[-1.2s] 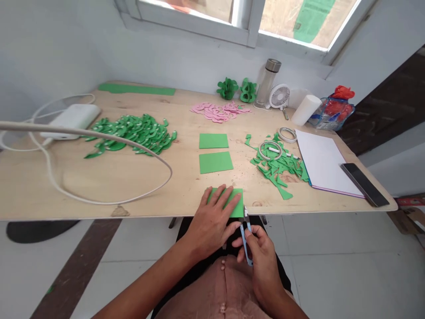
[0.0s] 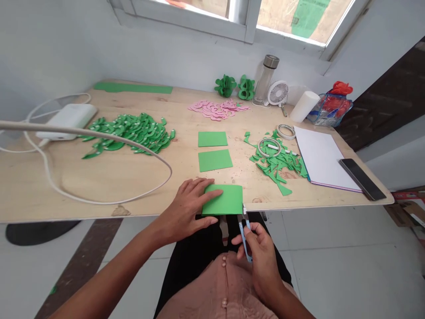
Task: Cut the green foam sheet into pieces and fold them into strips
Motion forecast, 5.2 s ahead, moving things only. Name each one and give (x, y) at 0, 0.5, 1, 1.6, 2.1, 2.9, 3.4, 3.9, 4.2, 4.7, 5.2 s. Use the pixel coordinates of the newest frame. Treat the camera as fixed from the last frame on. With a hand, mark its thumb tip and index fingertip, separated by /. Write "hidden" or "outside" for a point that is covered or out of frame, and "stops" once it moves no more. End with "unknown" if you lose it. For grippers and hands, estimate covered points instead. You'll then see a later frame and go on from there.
blue-handled snips: (246, 237) (246, 237) (246, 236) (247, 234) (247, 234) (247, 230) (247, 227) (244, 227) (244, 226) (244, 219) (244, 222)
left hand: (216, 219)/(222, 195) (212, 215)/(214, 203) (210, 216)/(212, 203) (208, 216)/(216, 200) (212, 214)/(214, 203) (217, 211)/(238, 205) (230, 223)/(240, 205) (218, 216)/(235, 203) (217, 216)/(235, 203) (217, 216)/(236, 205) (217, 224)/(235, 211)
right hand: (244, 224)/(245, 234) (244, 224)/(245, 234) (244, 224)/(245, 235) (245, 223)/(245, 233) (246, 223)/(246, 233) (246, 221)/(245, 230) (245, 222)/(242, 228) (243, 223)/(234, 231) (242, 222)/(236, 231) (242, 215)/(237, 226) (242, 219)/(239, 234)

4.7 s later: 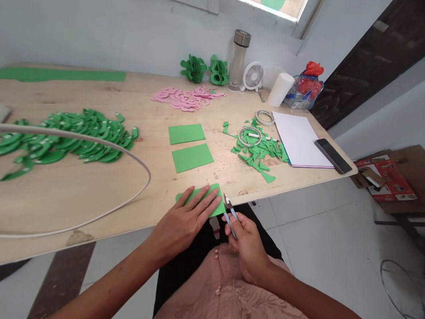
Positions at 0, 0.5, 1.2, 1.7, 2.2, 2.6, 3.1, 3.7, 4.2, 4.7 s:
green foam sheet: (203, 199) (204, 206) (203, 209) (203, 209) (202, 210) (205, 204) (200, 181) (198, 178) (198, 153) (198, 153)
blue-handled snips: (230, 217) (231, 220) (228, 217) (227, 212) (267, 194) (272, 169) (259, 146) (259, 143) (266, 150) (266, 150)
left hand: (203, 217)/(222, 202) (204, 225)/(222, 208) (202, 220)/(219, 202) (200, 220)/(219, 203) (198, 220)/(219, 204) (197, 215)/(218, 196) (192, 194)/(203, 170) (187, 188)/(200, 165) (193, 165)/(200, 149) (191, 165)/(198, 152)
right hand: (228, 212)/(225, 222) (229, 216)/(228, 230) (226, 213)/(225, 229) (226, 212)/(226, 226) (262, 196)/(257, 203) (278, 174)/(268, 184) (267, 145)/(261, 152) (255, 150)/(251, 149) (220, 162)/(216, 156) (206, 139)/(210, 139)

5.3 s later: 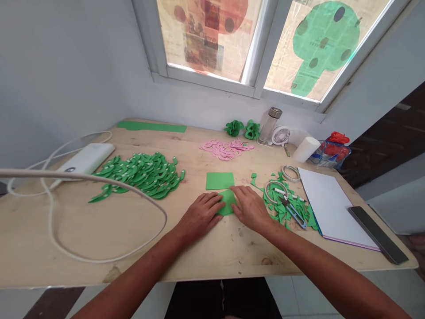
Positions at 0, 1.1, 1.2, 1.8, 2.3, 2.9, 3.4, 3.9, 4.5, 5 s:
green foam sheet: (226, 203) (221, 192) (221, 192) (221, 192) (221, 192) (222, 193) (221, 195) (222, 254) stops
left hand: (222, 216)/(226, 208) (172, 193)/(173, 191) (165, 192)/(165, 188) (160, 207)/(162, 209) (204, 202)/(208, 200) (211, 198)/(213, 200) (208, 195)/(212, 196) (202, 264)/(211, 262) (201, 298)/(214, 282) (223, 292)/(227, 265)
right hand: (233, 206)/(228, 194) (229, 209)/(226, 205) (228, 211)/(224, 208) (231, 205)/(228, 197) (231, 200)/(230, 204) (233, 199)/(233, 203) (233, 195)/(233, 200) (234, 273)/(231, 269) (239, 259)/(235, 260) (238, 258)/(233, 247)

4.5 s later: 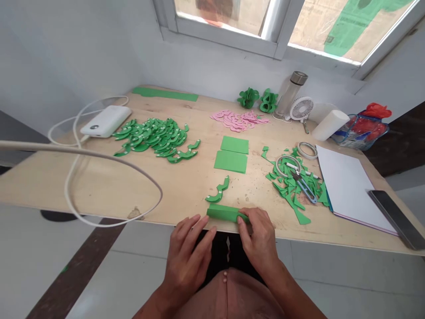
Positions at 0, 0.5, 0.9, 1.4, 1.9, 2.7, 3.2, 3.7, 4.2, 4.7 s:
left hand: (205, 242)/(217, 231) (225, 242)/(231, 222) (225, 241)/(230, 221) (225, 244)/(230, 224) (224, 243)/(230, 224) (226, 245)/(230, 223) (227, 247)/(231, 223) (230, 247)/(232, 222) unknown
right hand: (242, 218)/(238, 218) (242, 217)/(237, 207) (241, 217)/(236, 207) (242, 222)/(237, 208) (243, 227)/(233, 214) (243, 228)/(234, 216) (243, 227)/(234, 217) (249, 240)/(241, 224) (249, 244)/(242, 228) (248, 244)/(240, 229)

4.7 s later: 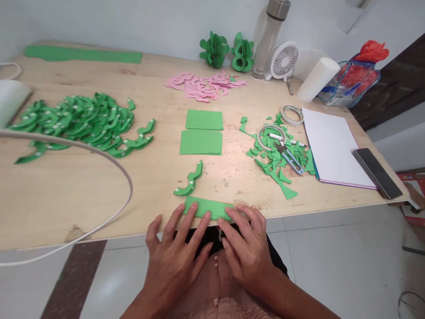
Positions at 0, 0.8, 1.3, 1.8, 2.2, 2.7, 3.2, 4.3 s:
left hand: (212, 241)/(211, 216) (213, 239)/(215, 218) (213, 239)/(215, 219) (212, 239)/(216, 218) (209, 236)/(215, 217) (182, 231)/(190, 212) (191, 237)/(197, 214) (175, 236)/(184, 222)
right hand: (230, 239)/(219, 223) (236, 237)/(222, 221) (237, 238)/(223, 221) (238, 238)/(225, 220) (239, 235)/(225, 221) (240, 234)/(225, 223) (235, 236)/(223, 221) (230, 231)/(221, 220)

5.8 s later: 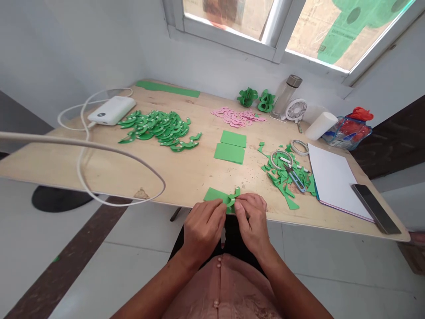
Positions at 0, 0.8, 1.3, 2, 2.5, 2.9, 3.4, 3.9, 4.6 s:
green foam sheet: (218, 198) (224, 201) (223, 200) (217, 206) (221, 199) (221, 199) (222, 200) (229, 205) (230, 207)
curvy green cutout with white tape: (231, 198) (237, 192) (232, 196) (221, 203) (222, 200) (222, 202) (221, 202) (227, 207) (228, 210)
left hand: (222, 210)/(228, 208) (209, 195)/(213, 191) (206, 205)/(207, 208) (220, 212)/(217, 217) (222, 205)/(222, 211) (222, 203)/(223, 210) (221, 201)/(222, 210) (226, 209)/(229, 211) (227, 211)/(231, 211)
right hand: (238, 203)/(230, 209) (244, 197)/(240, 200) (242, 200)/(237, 201) (232, 209)/(226, 212) (232, 205)/(229, 213) (231, 207)/(227, 213) (238, 202)/(237, 192) (233, 203)/(230, 211) (233, 206)/(230, 212)

